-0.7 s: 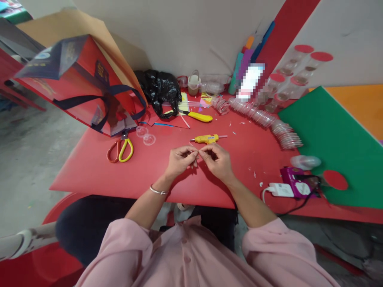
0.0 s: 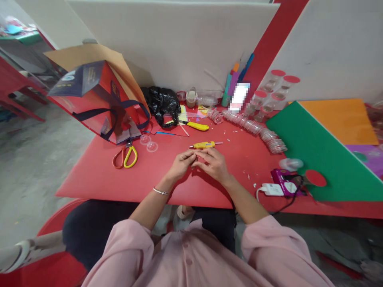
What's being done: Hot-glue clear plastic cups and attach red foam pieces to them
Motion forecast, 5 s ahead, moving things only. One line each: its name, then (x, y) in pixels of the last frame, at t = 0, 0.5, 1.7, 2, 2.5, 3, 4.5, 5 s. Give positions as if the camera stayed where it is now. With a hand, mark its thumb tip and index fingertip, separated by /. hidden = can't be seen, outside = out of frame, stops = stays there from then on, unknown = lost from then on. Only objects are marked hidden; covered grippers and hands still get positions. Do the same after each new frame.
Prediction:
left hand: (198, 155)/(200, 155) (198, 157)/(198, 156) (197, 149)/(197, 150) (193, 146)/(194, 150) (193, 147)/(193, 148) (195, 149)/(189, 158) (202, 156)/(202, 155) (199, 152)/(200, 154)
right hand: (195, 163)/(194, 153) (199, 158)/(197, 152) (198, 150)/(201, 153) (201, 148)/(197, 151) (197, 158)/(197, 156) (199, 159)/(200, 161) (201, 153)/(203, 154) (201, 152)/(203, 152)

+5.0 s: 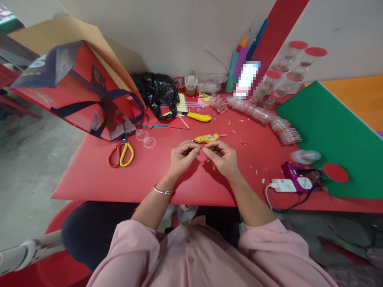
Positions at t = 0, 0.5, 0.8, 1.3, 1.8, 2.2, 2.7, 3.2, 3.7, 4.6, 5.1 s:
right hand: (203, 149)/(206, 148) (203, 151)/(203, 147) (205, 153)/(201, 148) (205, 156)/(198, 146) stops

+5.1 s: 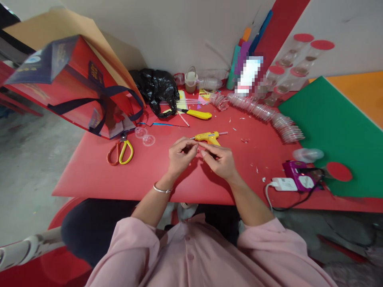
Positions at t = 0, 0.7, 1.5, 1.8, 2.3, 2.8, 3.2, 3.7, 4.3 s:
yellow hot glue gun: (208, 137) (208, 137) (208, 137) (208, 137) (209, 138) (221, 128) (213, 131) stops
small clear plastic cup: (198, 150) (198, 150) (198, 150) (194, 148) (190, 143) (180, 131) (181, 131) (182, 132) (183, 133)
left hand: (198, 145)/(200, 146) (200, 149)/(201, 154) (191, 141)/(192, 151) (195, 147)/(185, 142) (195, 147)/(190, 142) (187, 138)/(175, 129) (187, 138)/(175, 130) (188, 140)/(177, 130) (190, 141)/(179, 130)
right hand: (203, 152)/(198, 142) (207, 147)/(202, 150) (218, 138)/(215, 133) (217, 148)/(215, 142) (216, 148)/(218, 143) (215, 142)/(218, 139) (214, 137)/(210, 140) stops

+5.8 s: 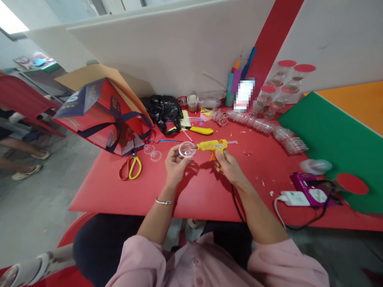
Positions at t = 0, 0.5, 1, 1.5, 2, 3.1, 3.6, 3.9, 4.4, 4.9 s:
left hand: (193, 156)/(184, 146) (192, 157)/(189, 145) (184, 155)/(188, 146) (179, 152)/(183, 148) (179, 152)/(183, 148) (179, 152)/(181, 147) (179, 150)/(182, 146) (179, 150)/(183, 147) (179, 146)/(189, 151) (175, 146)/(186, 150)

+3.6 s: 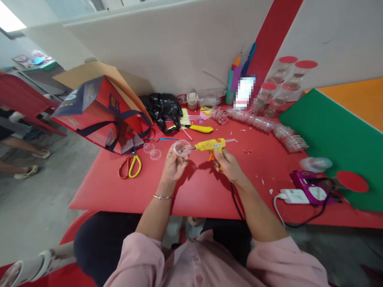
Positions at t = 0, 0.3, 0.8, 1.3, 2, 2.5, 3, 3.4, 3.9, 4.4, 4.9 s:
left hand: (178, 148)/(181, 145) (179, 148)/(182, 145) (178, 145)/(188, 150) (174, 145)/(185, 148) (176, 145)/(185, 149) (178, 146)/(187, 150) (177, 145)/(185, 148) (183, 154)/(186, 146) (185, 154)/(181, 143) (186, 157)/(188, 146) (187, 158)/(185, 146)

